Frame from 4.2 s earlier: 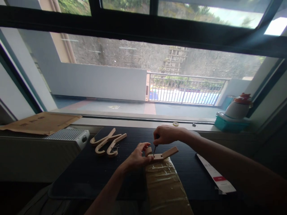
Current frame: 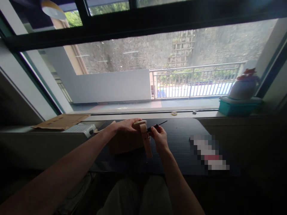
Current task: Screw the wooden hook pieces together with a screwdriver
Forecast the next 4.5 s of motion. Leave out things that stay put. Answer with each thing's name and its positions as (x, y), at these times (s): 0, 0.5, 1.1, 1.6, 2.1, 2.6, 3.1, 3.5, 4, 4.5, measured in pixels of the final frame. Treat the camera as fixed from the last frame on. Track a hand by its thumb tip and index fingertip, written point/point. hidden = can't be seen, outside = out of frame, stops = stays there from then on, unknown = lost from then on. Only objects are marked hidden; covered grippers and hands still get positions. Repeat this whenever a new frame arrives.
black-handled screwdriver: (156, 126) (160, 135) (151, 138) (149, 138) (148, 139) (150, 141) (150, 142) (149, 141) (148, 140) (149, 142)
right hand: (153, 126)/(155, 127) (161, 138)/(159, 132) (155, 143)/(151, 137) (152, 142)/(149, 138) (154, 144)/(149, 138) (151, 145)/(151, 137) (149, 145)/(151, 141) (151, 145)/(150, 140) (152, 146)/(149, 140) (150, 146)/(149, 139)

